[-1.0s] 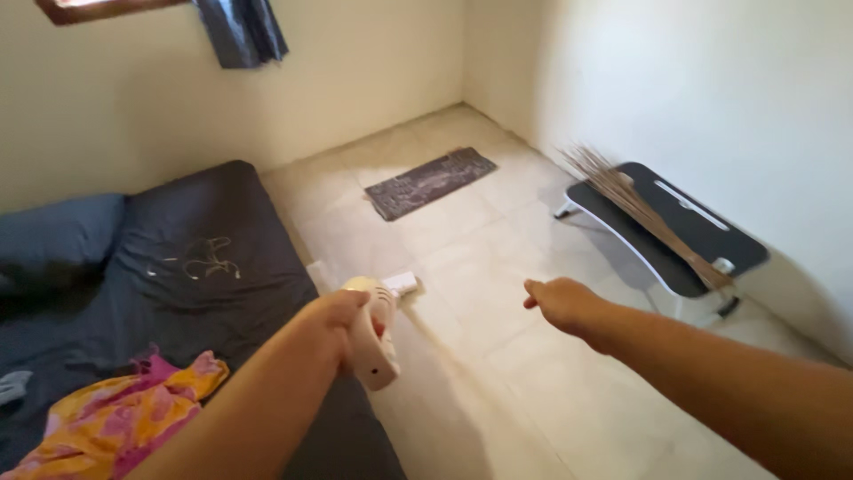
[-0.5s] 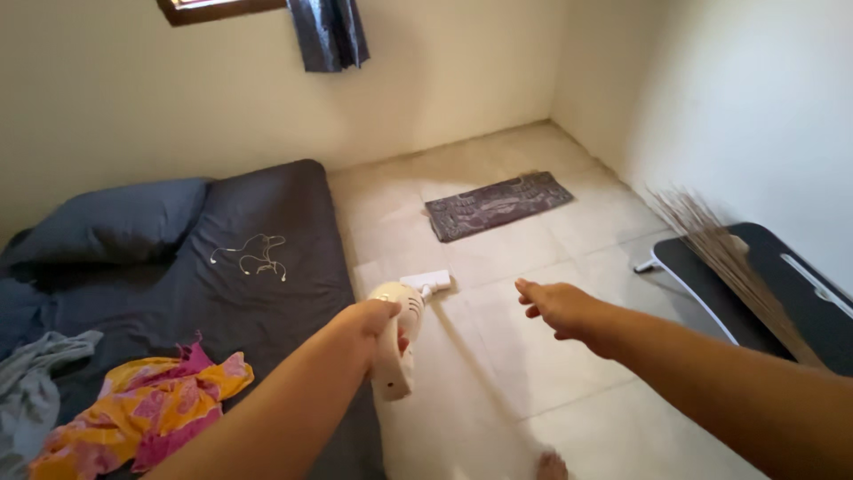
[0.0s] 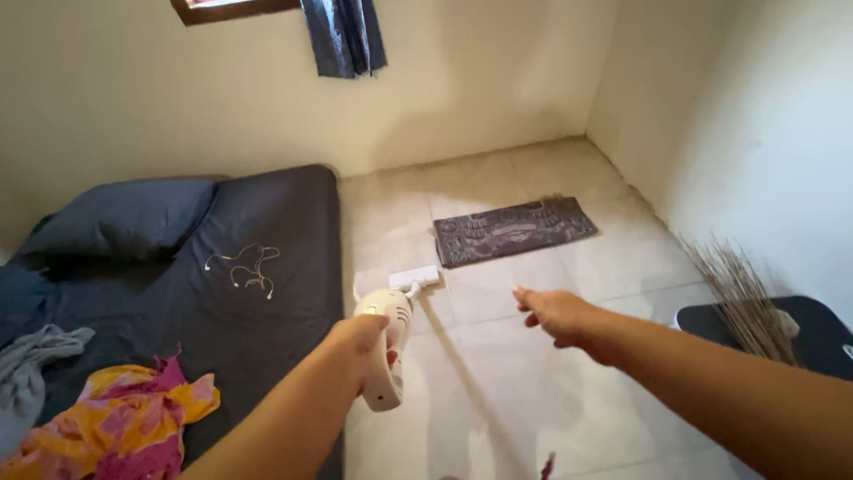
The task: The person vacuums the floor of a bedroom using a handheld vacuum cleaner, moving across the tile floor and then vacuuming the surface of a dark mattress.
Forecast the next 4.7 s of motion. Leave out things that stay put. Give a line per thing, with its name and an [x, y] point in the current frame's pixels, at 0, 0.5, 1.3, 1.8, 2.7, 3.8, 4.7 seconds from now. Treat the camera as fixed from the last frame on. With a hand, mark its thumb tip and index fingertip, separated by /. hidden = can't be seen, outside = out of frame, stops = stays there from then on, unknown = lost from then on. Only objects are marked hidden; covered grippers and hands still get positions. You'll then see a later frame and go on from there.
white handheld stick vacuum cleaner: [386, 323] [405, 231] [399, 146] [395, 118] [377, 110] [361, 115] [373, 126]
left hand: [387, 314]/[386, 329] [410, 229]/[408, 245] [403, 141]/[399, 157] [398, 115]/[394, 129] [368, 107]/[367, 121] [351, 116]/[348, 132] [361, 128]/[360, 144]
right hand: [517, 290]/[521, 310] [516, 190]/[517, 214] [495, 107]/[498, 128] [488, 52]/[486, 76] [461, 48]/[455, 73] [457, 50]/[451, 74] [465, 65]/[457, 88]

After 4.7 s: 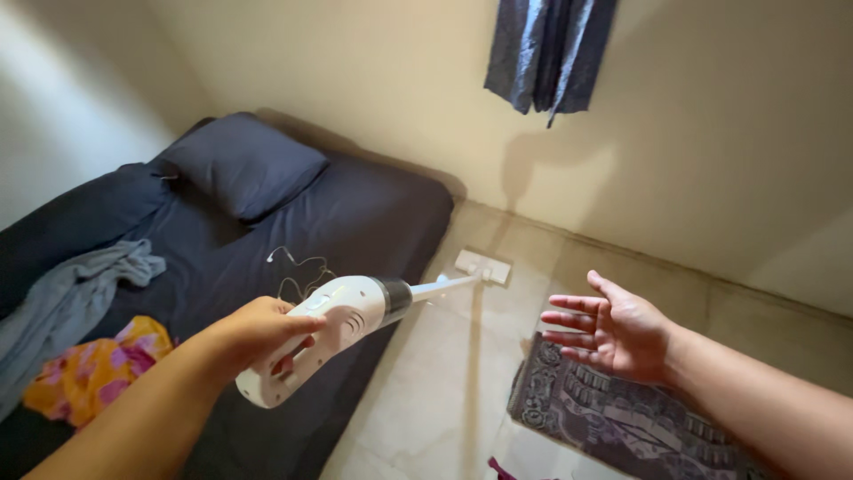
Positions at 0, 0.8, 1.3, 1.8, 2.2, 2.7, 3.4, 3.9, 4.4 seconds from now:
white handheld stick vacuum cleaner: [357, 309] [364, 275] [353, 304] [370, 269] [364, 276] [334, 322] [332, 364] outside outside
left hand: [324, 319]/[315, 338] [354, 281]/[343, 301] [330, 316]/[319, 339] [361, 275]/[350, 293] [353, 283]/[341, 301] [315, 334]/[304, 352] [316, 371]/[305, 384] outside outside
right hand: [592, 273]/[552, 302] [671, 238]/[609, 248] [661, 239]/[602, 248] [681, 251]/[618, 262] [685, 232]/[618, 248] [602, 276]/[562, 307] [647, 361]/[589, 391] outside outside

